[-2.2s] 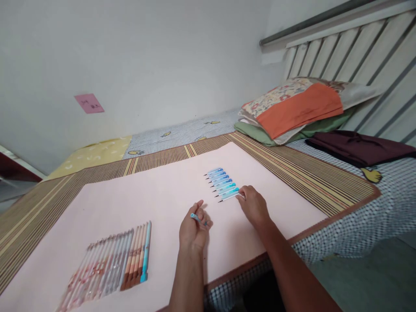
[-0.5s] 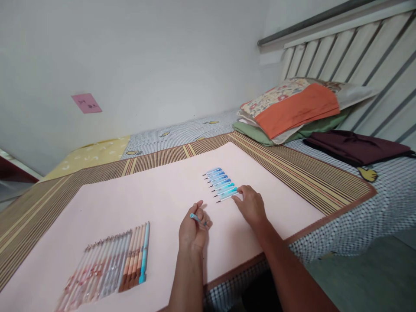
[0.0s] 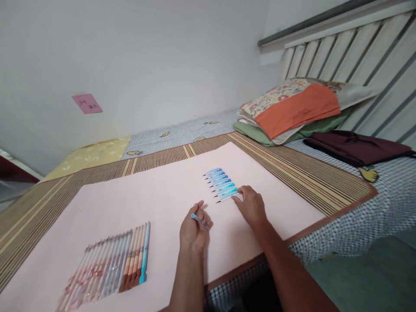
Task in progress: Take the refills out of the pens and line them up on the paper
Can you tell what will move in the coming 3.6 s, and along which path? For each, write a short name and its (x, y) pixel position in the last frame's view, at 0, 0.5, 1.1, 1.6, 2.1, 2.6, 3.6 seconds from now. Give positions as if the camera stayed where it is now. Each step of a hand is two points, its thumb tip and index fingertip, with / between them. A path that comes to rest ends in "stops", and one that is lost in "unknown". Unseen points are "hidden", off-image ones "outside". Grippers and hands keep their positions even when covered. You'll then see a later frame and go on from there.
teal pen rear barrel: (197, 218) (197, 218) (212, 208) (219, 207) (232, 201) (231, 200) (234, 198)
left hand: (199, 202)/(201, 203) (202, 205)/(200, 208) (198, 198)/(205, 202) (216, 204)/(213, 207) (203, 201)/(202, 201) stops
right hand: (234, 195)/(237, 193) (205, 221)/(198, 216) (213, 207)/(210, 209) (221, 204)/(217, 208) (238, 202)/(230, 202) (237, 199)/(229, 200) (242, 198)/(242, 195)

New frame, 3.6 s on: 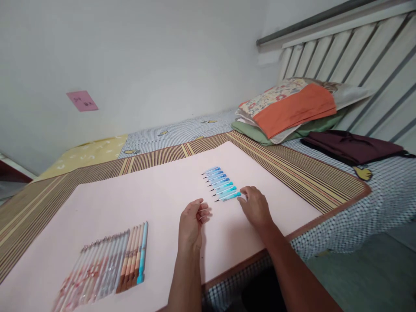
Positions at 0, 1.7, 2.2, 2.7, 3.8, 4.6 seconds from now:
left hand: (202, 200)/(203, 200) (203, 200)/(203, 200) (186, 293)/(194, 287) outside/(194, 309) outside/(173, 309) (143, 302)/(144, 290)
right hand: (241, 197)/(241, 194) (238, 197)/(239, 201) (263, 295)/(266, 298) (246, 294)/(253, 299) outside outside

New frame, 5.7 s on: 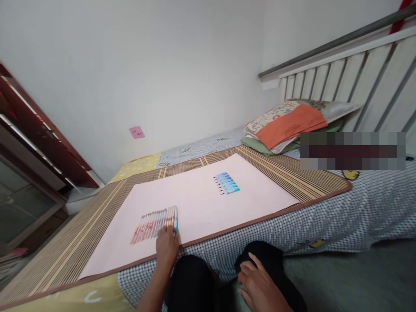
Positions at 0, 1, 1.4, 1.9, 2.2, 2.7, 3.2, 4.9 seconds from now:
teal pen rear barrel: (176, 224) (219, 254) (225, 250) (232, 226) (223, 204) (217, 187) stops
pale blue pen front barrel: (176, 212) (208, 236) (208, 235) (209, 234) (203, 215) (203, 193) stops
left hand: (174, 233)/(175, 233) (226, 261)/(224, 264) (213, 253)/(211, 254) (203, 235)/(203, 232) (202, 215)/(199, 212) (204, 188)/(204, 189) (206, 188)/(207, 195) (206, 188)/(206, 192)
right hand: (242, 287)/(240, 290) (222, 245)/(215, 257) (222, 254)/(217, 255) (228, 226)/(227, 218) (212, 204)/(212, 209) (208, 185)/(211, 192) (210, 187)/(214, 197) (214, 187)/(216, 199)

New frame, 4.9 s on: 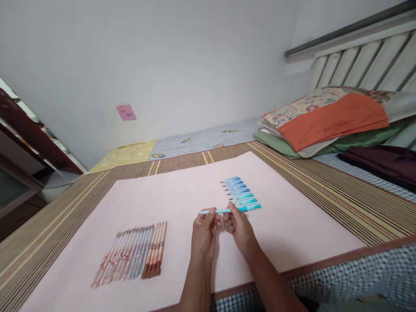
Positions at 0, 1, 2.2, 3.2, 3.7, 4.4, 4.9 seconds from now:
teal pen rear barrel: (236, 210) (234, 212) (235, 210) (215, 221) (209, 225) (215, 229) (212, 230)
white pen refill: hidden hidden (218, 213) (212, 204) (219, 206) (230, 207) (247, 200)
left hand: (217, 208)/(215, 210) (214, 204)/(211, 215) (208, 204)/(210, 218) (200, 202)/(206, 211) unknown
right hand: (227, 203)/(228, 221) (219, 212)/(220, 210) (222, 213)/(224, 207) (214, 212)/(213, 221) (209, 218)/(212, 235) (236, 201)/(238, 206) (255, 195)/(256, 200)

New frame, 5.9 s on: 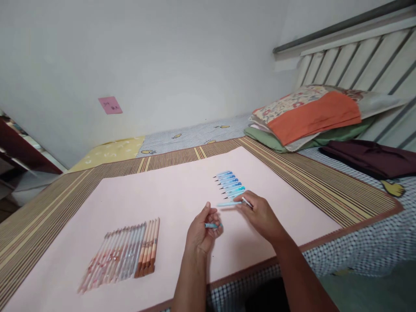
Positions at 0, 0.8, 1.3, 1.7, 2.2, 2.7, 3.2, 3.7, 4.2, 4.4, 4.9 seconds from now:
pale blue pen front barrel: (228, 205) (244, 203) stops
white pen refill: (247, 202) (259, 200) (257, 201) (256, 200) (262, 197) (252, 205) (249, 206) (248, 205) (246, 203) stops
right hand: (239, 205)/(234, 204) (254, 203)/(248, 202) (252, 203)/(246, 202) (250, 202)/(246, 203) (253, 195)/(250, 199) (248, 197)/(248, 204) (252, 207)/(247, 207) (255, 205)/(252, 204) (255, 203)/(250, 203) (251, 204)/(243, 206) (248, 204)/(243, 206)

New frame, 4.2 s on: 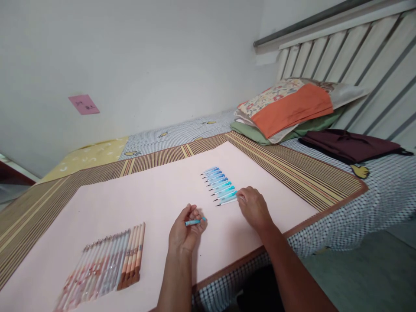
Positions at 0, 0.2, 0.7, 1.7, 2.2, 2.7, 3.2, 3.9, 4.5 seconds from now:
right hand: (241, 198)/(236, 199) (237, 200)/(229, 202) (235, 200)/(230, 202) (237, 200)/(232, 200) (243, 201)/(238, 202) (241, 200)/(237, 201) (246, 198)/(240, 197) (226, 203)/(222, 201) (204, 224)/(194, 220)

